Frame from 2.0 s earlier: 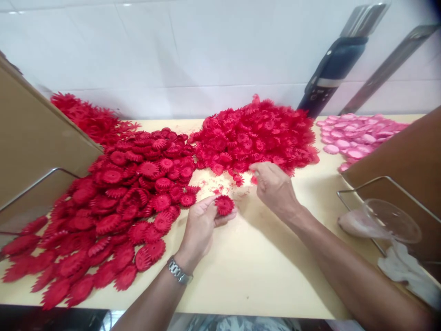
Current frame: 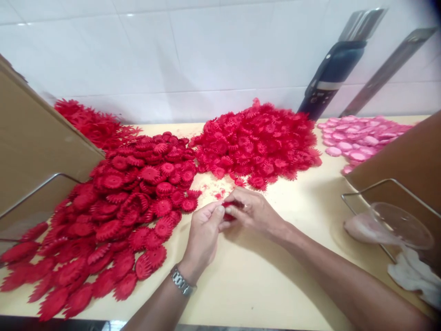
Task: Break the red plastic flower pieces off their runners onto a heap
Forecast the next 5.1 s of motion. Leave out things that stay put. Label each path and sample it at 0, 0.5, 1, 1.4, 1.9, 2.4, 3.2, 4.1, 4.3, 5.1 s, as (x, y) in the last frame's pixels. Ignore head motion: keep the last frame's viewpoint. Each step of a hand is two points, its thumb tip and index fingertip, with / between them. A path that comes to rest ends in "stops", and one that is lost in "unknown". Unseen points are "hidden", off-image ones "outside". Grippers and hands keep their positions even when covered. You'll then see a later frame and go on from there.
stack of red plastic flower pieces: (229, 211) (224, 209) (228, 210) (230, 209) (223, 209) (224, 207) (217, 206) (223, 206) (218, 206) (228, 208)
left hand: (230, 206)/(235, 205) (221, 201)/(223, 213) (228, 205)/(234, 207) (229, 206)/(233, 205) (221, 200)/(224, 207) (224, 205)/(227, 197) (216, 204)/(218, 200) (221, 207)/(224, 197) (217, 204)/(218, 198) (225, 207)/(227, 197)
right hand: (227, 207)/(226, 210) (251, 180)/(248, 177) (228, 208)/(226, 210) (234, 205)/(223, 206) (235, 197)/(234, 192) (233, 203)/(227, 211) (248, 194)/(237, 194) (234, 202)/(224, 205) (247, 191)/(236, 191) (230, 205)/(229, 208)

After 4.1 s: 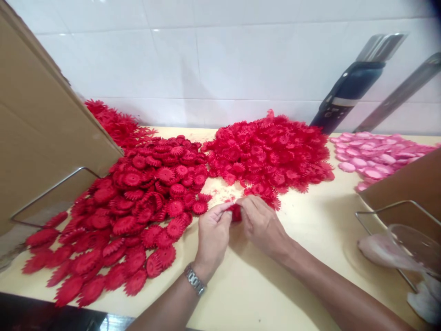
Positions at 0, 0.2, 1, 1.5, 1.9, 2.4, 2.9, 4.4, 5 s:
left hand: (233, 214)/(236, 204) (230, 210)/(230, 204) (238, 214)/(239, 204) (228, 206)/(228, 201) (241, 215)/(238, 205) (241, 214)/(235, 206) (243, 216)/(236, 211) (235, 212)/(244, 209) (237, 214)/(238, 200)
right hand: (246, 209)/(236, 211) (259, 200)/(248, 198) (241, 212)/(241, 215) (275, 187)/(267, 183) (240, 218)/(239, 209) (395, 242)/(403, 238) outside/(433, 252) (234, 215)/(236, 215) (244, 204)/(232, 204)

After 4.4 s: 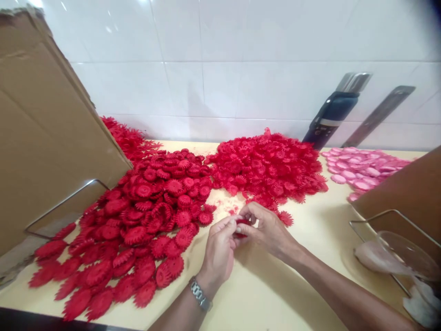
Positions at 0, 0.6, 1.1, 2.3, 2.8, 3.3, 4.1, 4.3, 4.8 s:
left hand: (242, 220)/(249, 217) (243, 222)/(243, 209) (242, 221)/(242, 214) (241, 220)/(243, 215) (238, 218)/(239, 216) (243, 220)/(244, 217) (240, 218)/(243, 213) (244, 221)/(246, 215) (237, 217)/(236, 215)
right hand: (239, 224)/(241, 223) (249, 213)/(238, 213) (249, 214)/(238, 216) (237, 225)/(239, 222) (273, 198)/(263, 190) (242, 220)/(242, 223) (244, 216)/(245, 213) (243, 219)/(245, 222) (273, 204)/(257, 197)

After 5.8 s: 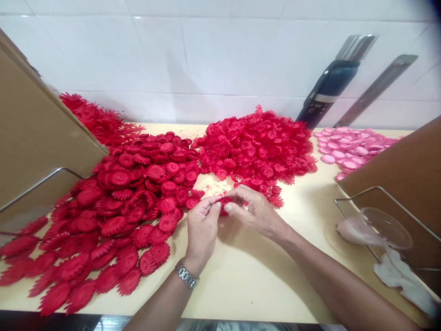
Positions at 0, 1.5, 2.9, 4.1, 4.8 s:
stack of red plastic flower pieces: (226, 205) (213, 201) (225, 209) stops
left hand: (223, 202)/(225, 195) (209, 196)/(212, 198) (227, 203)/(228, 206) (222, 200)/(226, 210) (222, 201)/(223, 211)
right hand: (227, 205)/(225, 203) (254, 182)/(254, 176) (230, 206)/(228, 197) (235, 198)/(233, 193) (263, 185)/(250, 180)

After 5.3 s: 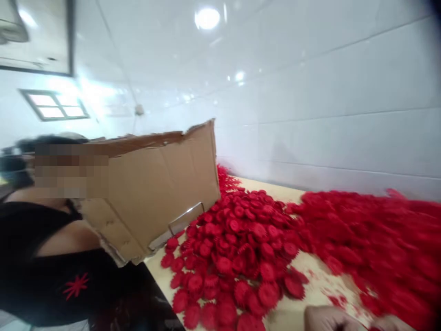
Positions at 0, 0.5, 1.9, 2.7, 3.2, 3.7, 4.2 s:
stack of red plastic flower pieces: outside outside outside outside outside (367, 319) (320, 280)

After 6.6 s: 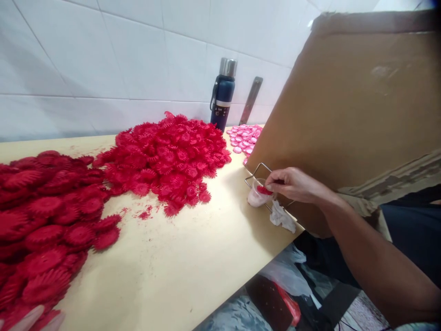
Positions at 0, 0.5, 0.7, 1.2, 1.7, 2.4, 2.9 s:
stack of red plastic flower pieces: (264, 190) (265, 189) (266, 188) (246, 191) hidden hidden hidden
right hand: (267, 188)/(269, 193) (268, 186)/(268, 191) (267, 186)/(268, 190) (253, 187)/(255, 194) (188, 236)/(179, 242) (75, 211)/(75, 198) (91, 198)/(95, 178)

